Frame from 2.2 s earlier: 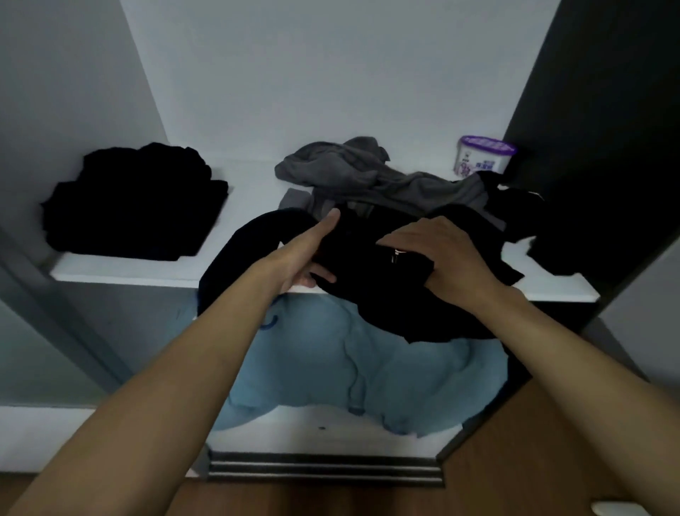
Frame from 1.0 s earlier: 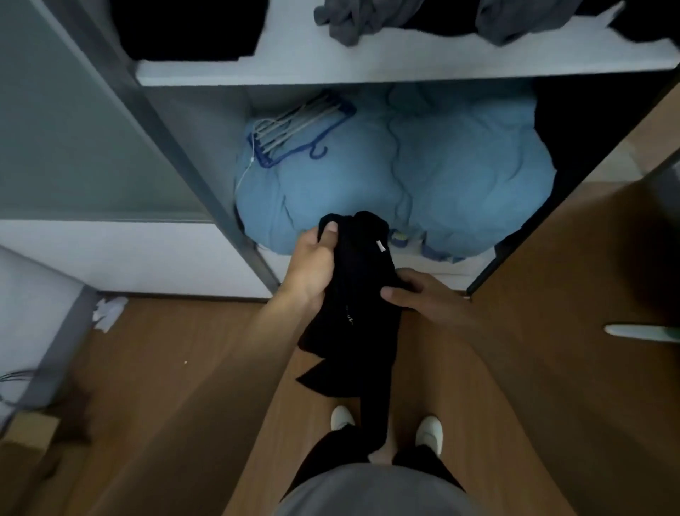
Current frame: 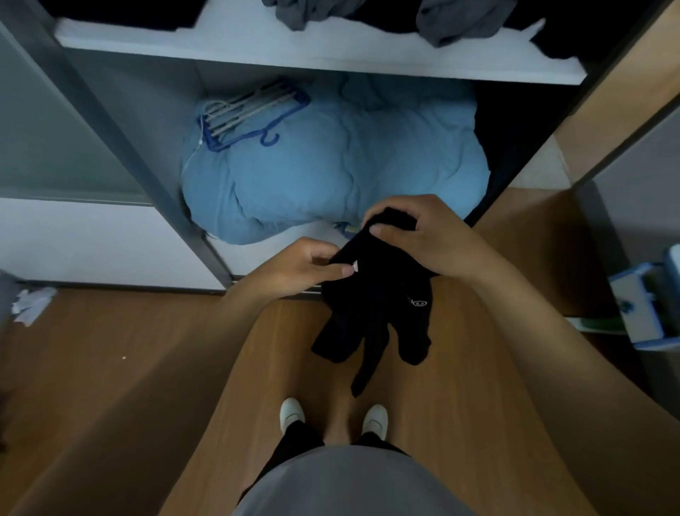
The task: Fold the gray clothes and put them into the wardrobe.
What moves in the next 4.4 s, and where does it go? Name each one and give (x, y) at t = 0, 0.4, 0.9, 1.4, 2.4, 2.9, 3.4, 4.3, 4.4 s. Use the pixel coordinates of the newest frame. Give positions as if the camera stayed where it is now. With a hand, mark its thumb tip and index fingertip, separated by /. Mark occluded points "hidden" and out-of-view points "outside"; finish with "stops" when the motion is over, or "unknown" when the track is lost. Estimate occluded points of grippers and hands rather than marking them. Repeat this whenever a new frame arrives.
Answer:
black long-sleeved shirt: (382, 285) (356, 301) (345, 284) (347, 256) (345, 316) (347, 286) (332, 337) (331, 329) (327, 329)
left hand: (349, 270)/(345, 273) (307, 271)/(302, 292) (299, 275)/(293, 269) (274, 203)/(258, 219) (351, 244)/(342, 279) (335, 280)/(345, 278) (335, 292)/(340, 294) (311, 315)/(312, 312) (306, 316)/(302, 314)
right hand: (374, 227)/(364, 226) (400, 219)/(392, 216) (424, 251)/(428, 252) (415, 230)/(421, 230) (360, 256)/(356, 269) (362, 271)/(341, 259) (352, 286)/(351, 276) (329, 300)/(341, 296) (332, 301)/(343, 297)

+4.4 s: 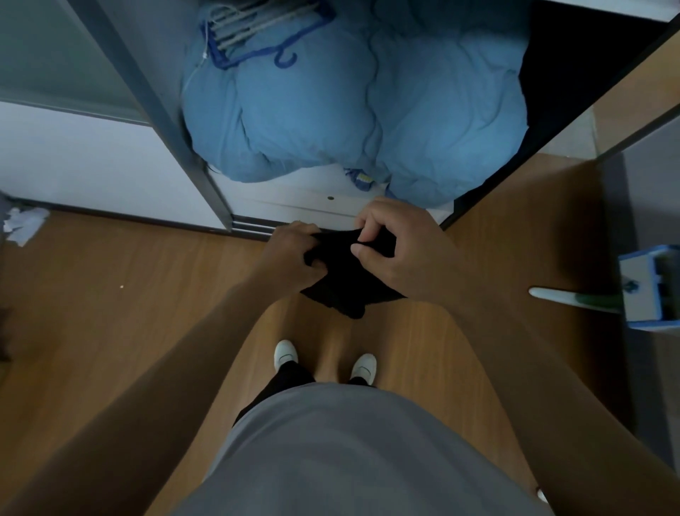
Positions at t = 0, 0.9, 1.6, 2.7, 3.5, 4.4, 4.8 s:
black long-sleeved shirt: (344, 277) (320, 281) (341, 285) (329, 208) (327, 208) (342, 199) (376, 236)
left hand: (320, 262)/(315, 260) (266, 245)/(283, 245) (278, 293)/(292, 295) (318, 152)/(320, 155) (305, 93)/(315, 112) (277, 58)/(319, 101) (327, 158)/(342, 162)
right hand: (356, 247)/(370, 244) (399, 254)/(370, 254) (333, 251)/(319, 245) (311, 116)/(298, 99) (380, 143)/(347, 160) (390, 159)/(383, 152) (447, 117)/(410, 138)

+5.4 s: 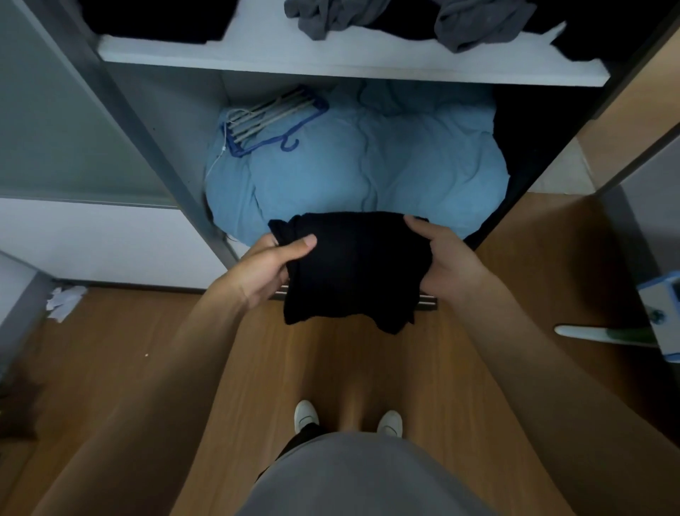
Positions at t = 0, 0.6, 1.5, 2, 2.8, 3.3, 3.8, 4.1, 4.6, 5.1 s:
black long-sleeved shirt: (354, 266) (341, 278) (359, 277) (363, 249) (325, 286) (281, 256) (224, 80) outside outside outside
left hand: (318, 241)/(323, 231) (324, 233)/(325, 229) (303, 257)/(316, 247) (332, 225)/(324, 208) (288, 260)/(281, 245) (232, 248)/(240, 219) (130, 36)/(143, 56) outside outside outside
right hand: (398, 215)/(381, 223) (405, 242)/(397, 242) (402, 251)/(404, 259) (424, 196)/(413, 194) (368, 255)/(378, 247) (339, 233)/(325, 226) (284, 1)/(266, 2) outside outside outside

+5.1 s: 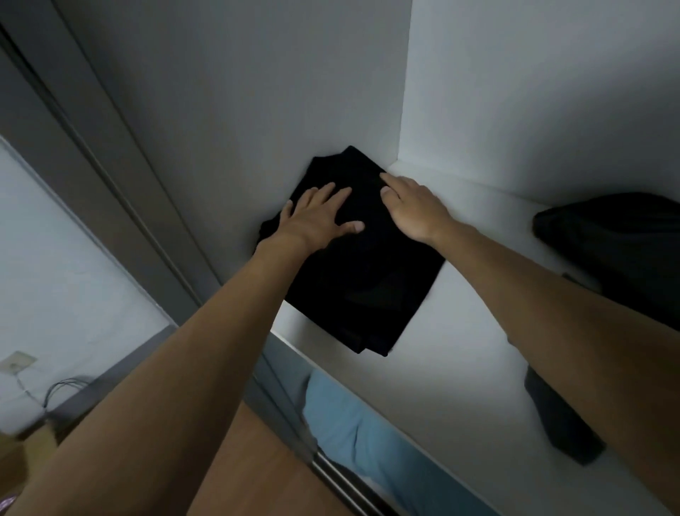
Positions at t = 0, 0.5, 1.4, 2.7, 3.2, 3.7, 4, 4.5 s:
gray sweatpants: (622, 255) outside outside outside outside outside outside outside
left hand: (361, 225)/(346, 187) (549, 293)/(569, 271) outside outside outside outside outside outside
right hand: (385, 188)/(383, 174) outside outside outside outside unknown

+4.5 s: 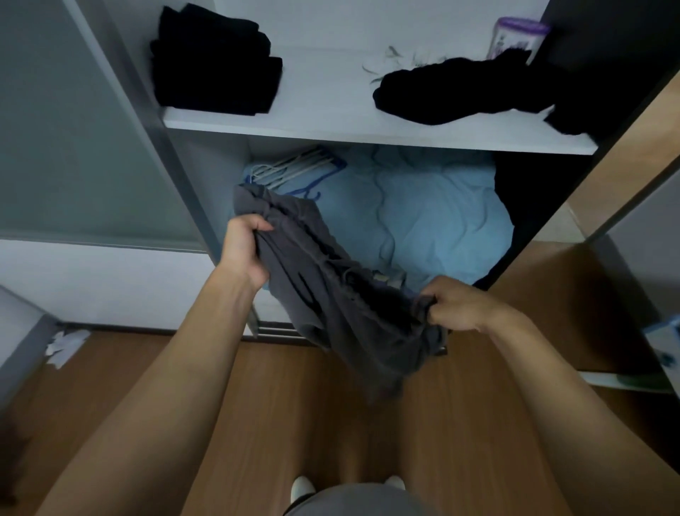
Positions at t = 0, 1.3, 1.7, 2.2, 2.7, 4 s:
gray sweatpants: (340, 298) (348, 331) (368, 321) (389, 321) (385, 331) (384, 313)
left hand: (270, 233)/(288, 217) (272, 254)/(256, 259) (349, 290)/(347, 287) (377, 303)/(395, 282) (364, 267)/(365, 269) (340, 229)/(352, 254)
right hand: (438, 315)/(422, 323) (445, 291)/(454, 296) (396, 284)/(402, 286) (404, 273)/(407, 263) (431, 289)/(422, 245) (419, 289)/(410, 281)

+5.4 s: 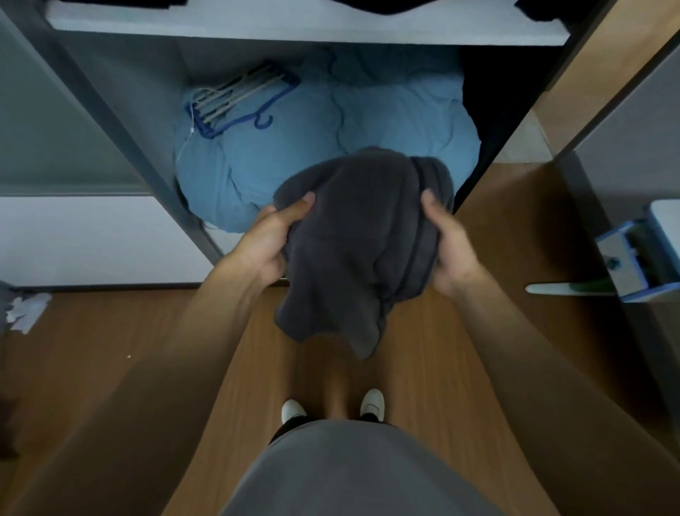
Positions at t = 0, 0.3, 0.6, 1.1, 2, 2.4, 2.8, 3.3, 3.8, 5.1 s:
gray sweatpants: (359, 245) (338, 262) (351, 274) (344, 279) (363, 275) (360, 288) (356, 278) (361, 271) (357, 278) (342, 296)
left hand: (312, 200)/(321, 200) (269, 188)/(296, 207) (312, 236)/(314, 236) (277, 220)/(309, 227) (312, 222)/(323, 223) (303, 232)/(331, 241) (298, 223)/(320, 231) (317, 251)/(322, 235) (301, 226)/(310, 221) (292, 252)/(299, 229)
right hand: (413, 197)/(394, 205) (383, 211)/(368, 212) (391, 207)/(374, 214) (398, 229)/(380, 227) (400, 247)/(396, 231) (399, 244)/(396, 232) (404, 260)/(404, 238) (396, 265)/(398, 233) (413, 253)/(402, 244) (400, 269)/(396, 253)

